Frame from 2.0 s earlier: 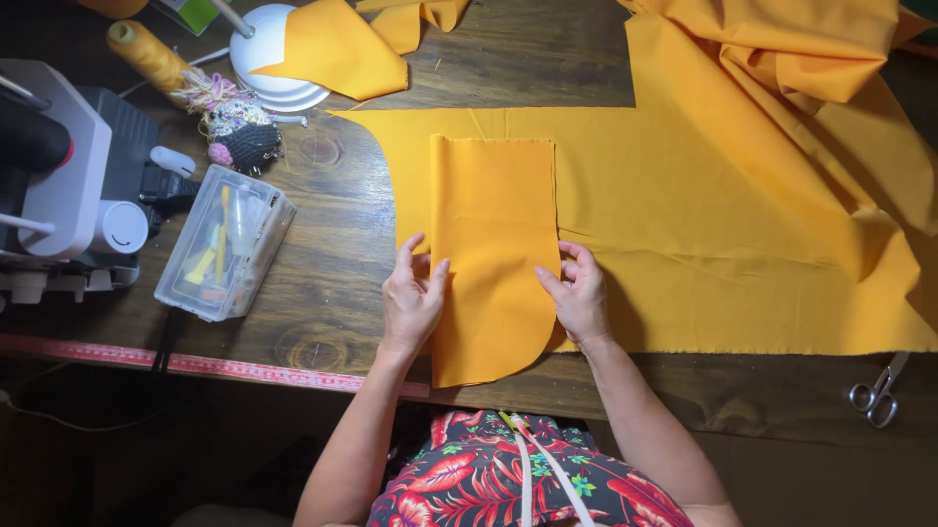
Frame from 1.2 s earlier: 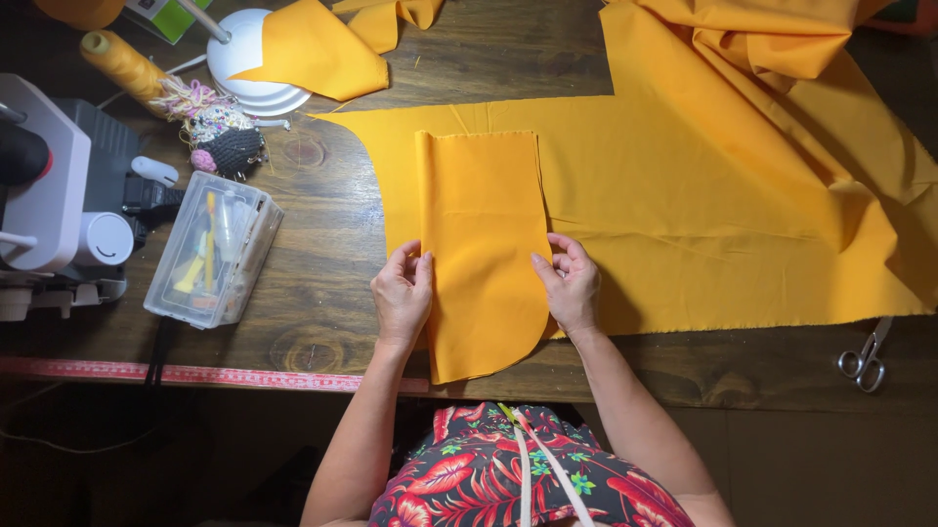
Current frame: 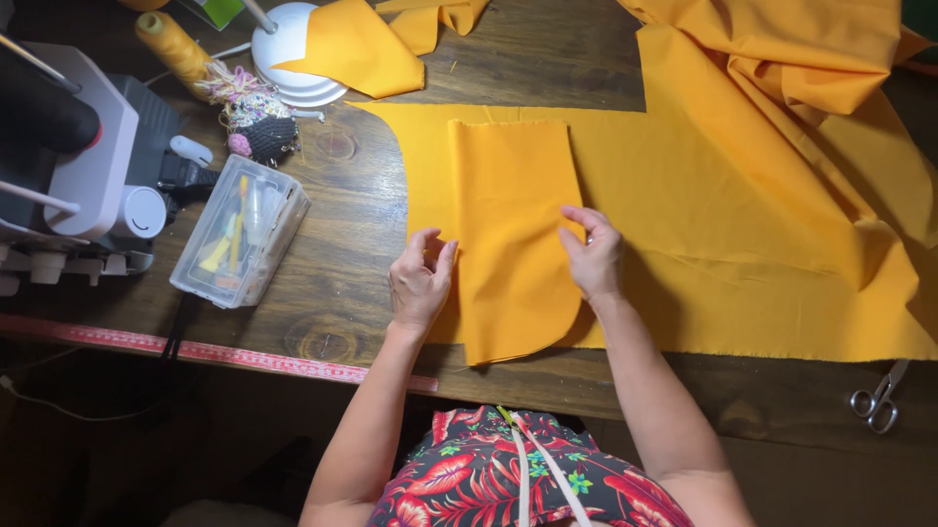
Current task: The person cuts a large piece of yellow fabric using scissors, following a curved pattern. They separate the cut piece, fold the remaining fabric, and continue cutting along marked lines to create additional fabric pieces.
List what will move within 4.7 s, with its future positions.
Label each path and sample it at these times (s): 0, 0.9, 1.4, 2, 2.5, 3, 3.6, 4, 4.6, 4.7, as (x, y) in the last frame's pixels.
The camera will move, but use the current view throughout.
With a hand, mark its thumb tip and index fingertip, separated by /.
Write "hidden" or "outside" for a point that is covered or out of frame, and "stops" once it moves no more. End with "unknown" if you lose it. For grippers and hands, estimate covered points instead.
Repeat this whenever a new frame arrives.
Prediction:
folded yellow fabric piece with curved edge: (513, 239) (600, 225) (712, 268) (740, 274) (740, 274) (740, 274) (737, 271) (705, 247) (602, 254) (600, 255)
large yellow fabric sheet: (718, 190) (723, 195) (771, 153) (805, 160) (817, 161) (829, 144) (834, 226) stops
left hand: (451, 244)/(438, 234) (445, 246)/(414, 241) (540, 210)/(534, 158) (569, 271)/(557, 229) (570, 294)/(554, 233) (569, 307)/(558, 237) (593, 359)/(606, 327) (593, 362)/(598, 336) (568, 247)/(553, 214) (561, 230)/(558, 216)
right hand: (560, 234)/(564, 212) (639, 235)/(648, 210) (769, 276)/(773, 248) (624, 284)/(655, 263) (641, 285)/(662, 264) (626, 179)/(654, 151) (687, 285)/(693, 286) (648, 243)/(650, 236) (644, 236)/(669, 221) (641, 235)/(666, 219)

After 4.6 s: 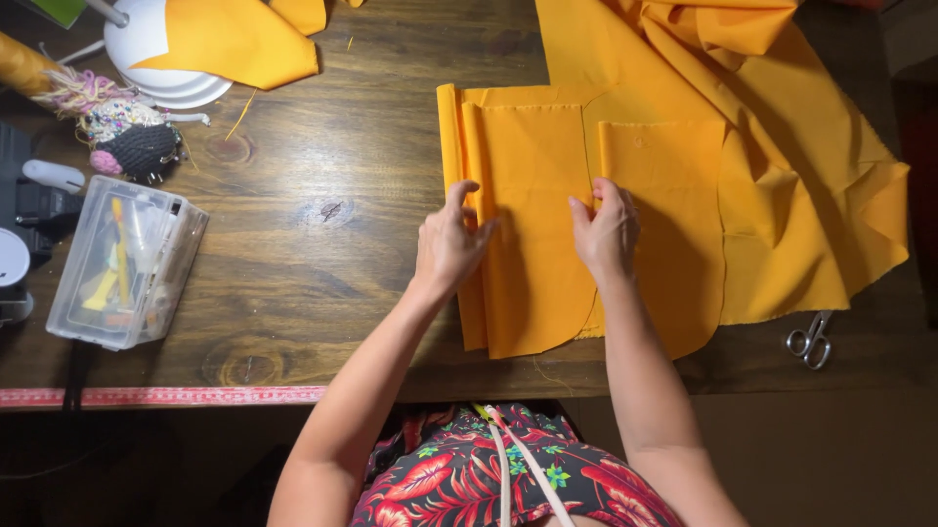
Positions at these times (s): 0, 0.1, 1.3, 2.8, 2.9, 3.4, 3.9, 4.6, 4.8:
folded yellow fabric piece with curved edge: (531, 227) (530, 228) (507, 209) (513, 220) (538, 248) (501, 230) (505, 211) stops
left hand: (495, 224)/(475, 191) (486, 207)/(482, 193) (457, 201)/(454, 167) (490, 241)/(492, 239) (503, 233)/(512, 227) (457, 193)/(446, 186) (453, 182)/(448, 148) (466, 355)/(459, 321) (464, 347)/(458, 328)
right hand: (575, 201)/(597, 183) (572, 201)/(594, 181) (560, 248)/(576, 233) (575, 258)/(569, 236) (606, 268)/(601, 242) (546, 171)/(557, 184) (546, 185)/(564, 175) (594, 293)/(601, 285) (583, 310)/(591, 305)

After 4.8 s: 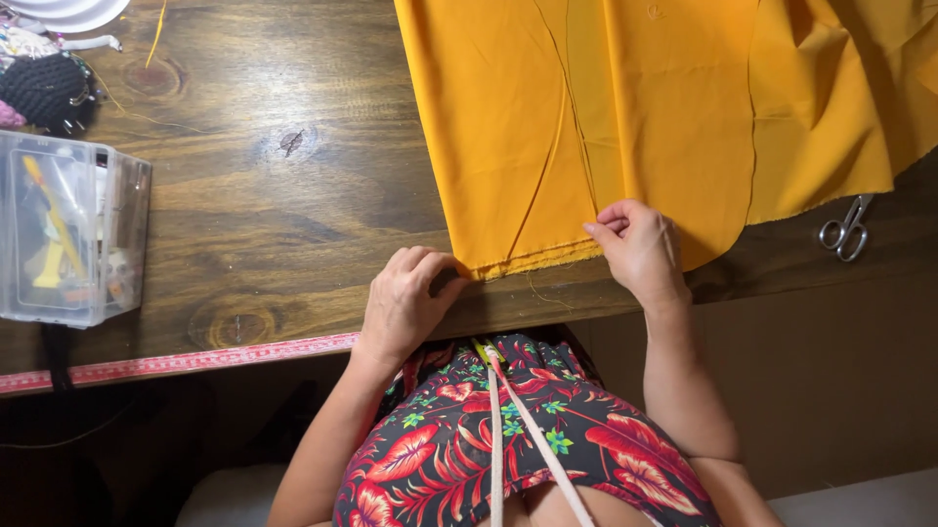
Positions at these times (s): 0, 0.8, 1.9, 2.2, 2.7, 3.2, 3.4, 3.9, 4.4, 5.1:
left hand: (465, 284)/(457, 266) (451, 283)/(459, 280) (449, 243)/(443, 247) (449, 245)/(441, 252) (457, 249)/(443, 258) (457, 251)/(443, 258) (457, 250)/(445, 258) (458, 253)/(445, 260) (458, 256)/(444, 238) (463, 281)/(437, 150)
right hand: (593, 229)/(600, 223) (587, 239)/(592, 223) (582, 233)/(595, 225) (584, 231)/(591, 231) (587, 230)/(588, 233) (589, 237)/(605, 230) (585, 246)/(600, 237) stops

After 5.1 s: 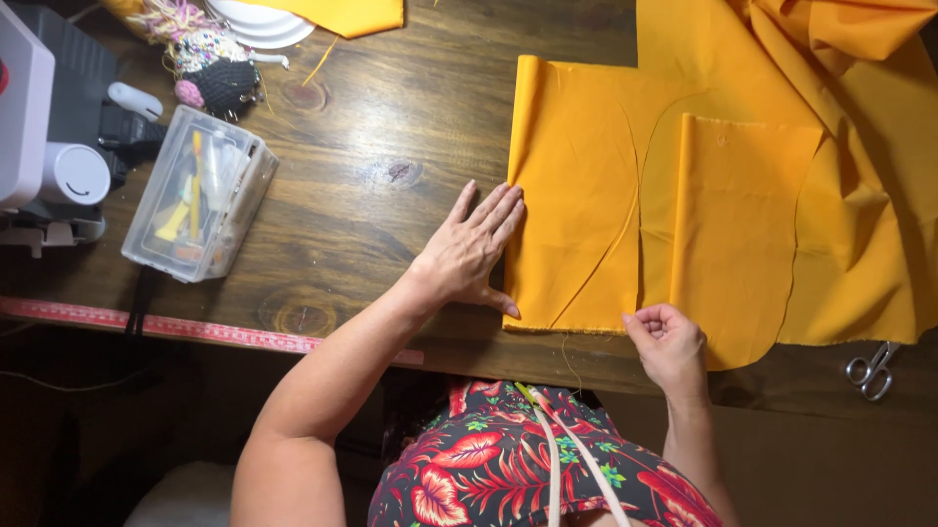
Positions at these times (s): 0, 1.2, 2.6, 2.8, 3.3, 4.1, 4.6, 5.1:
silver metal scissors: (872, 370) (872, 370) (872, 370) (872, 370) (872, 370) (857, 421) (667, 397) (653, 374)
left hand: (516, 324)/(522, 205) (516, 323)/(526, 205) (511, 317)/(526, 221) (544, 216)/(534, 201) (623, 229)/(589, 154) stops
right hand: (628, 319)/(637, 321) (505, 113)/(512, 70) (543, 259)/(565, 213) (543, 257)/(562, 216) (838, 378)/(857, 371) (817, 444)/(826, 439) (681, 444)/(648, 434) (651, 408)/(633, 405)

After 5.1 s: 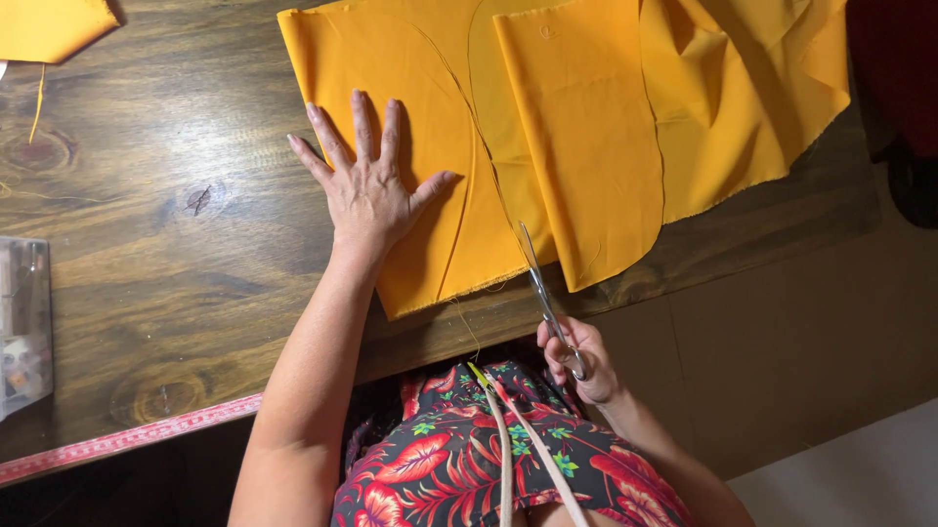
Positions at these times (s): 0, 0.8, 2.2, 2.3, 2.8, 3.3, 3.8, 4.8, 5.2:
silver metal scissors: (548, 307) (538, 282) (517, 226) (514, 213) (507, 194) (499, 172) (498, 155) (488, 112) (481, 91)
right hand: (552, 344)/(542, 343) (529, 314)/(535, 323) (506, 253)/(521, 271) (503, 239)/(511, 255) (498, 215)/(506, 234) (489, 195)/(499, 214) (484, 185)/(506, 202) (476, 144)/(502, 161) (474, 126)/(501, 139)

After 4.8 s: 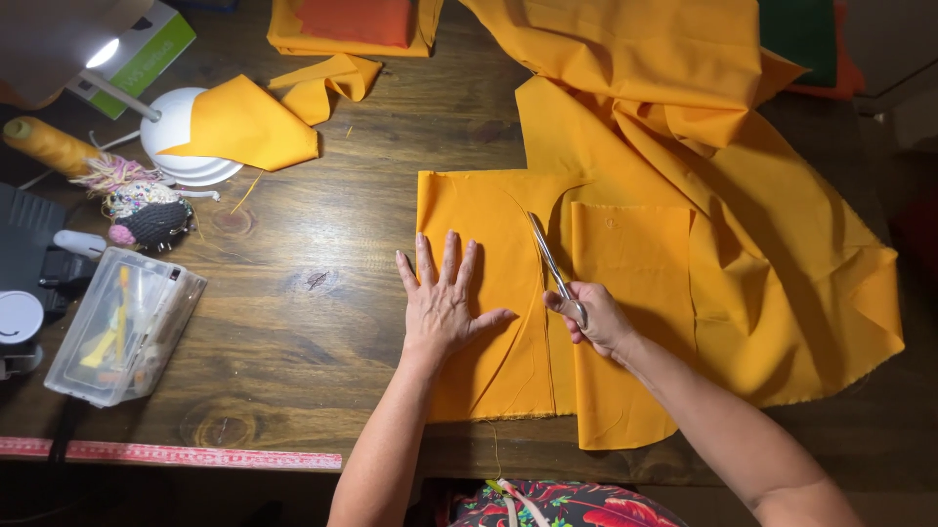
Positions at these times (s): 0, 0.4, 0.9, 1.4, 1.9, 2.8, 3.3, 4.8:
silver metal scissors: (555, 272) (554, 256) (555, 250) (552, 239) (554, 218) (547, 197) (538, 186) (504, 176)
left hand: (515, 317)/(473, 242) (516, 317)/(471, 239) (484, 231)/(445, 194) (486, 234)/(446, 194) (485, 233)/(454, 190) (484, 235)/(455, 191) (484, 233)/(452, 189) (446, 194)/(389, 163)
right hand: (540, 294)/(559, 312) (542, 279)/(562, 294) (541, 266)/(561, 284) (544, 262)/(565, 275) (555, 243)/(567, 248) (557, 229)/(574, 220) (557, 219)/(567, 206) (529, 209)/(537, 180)

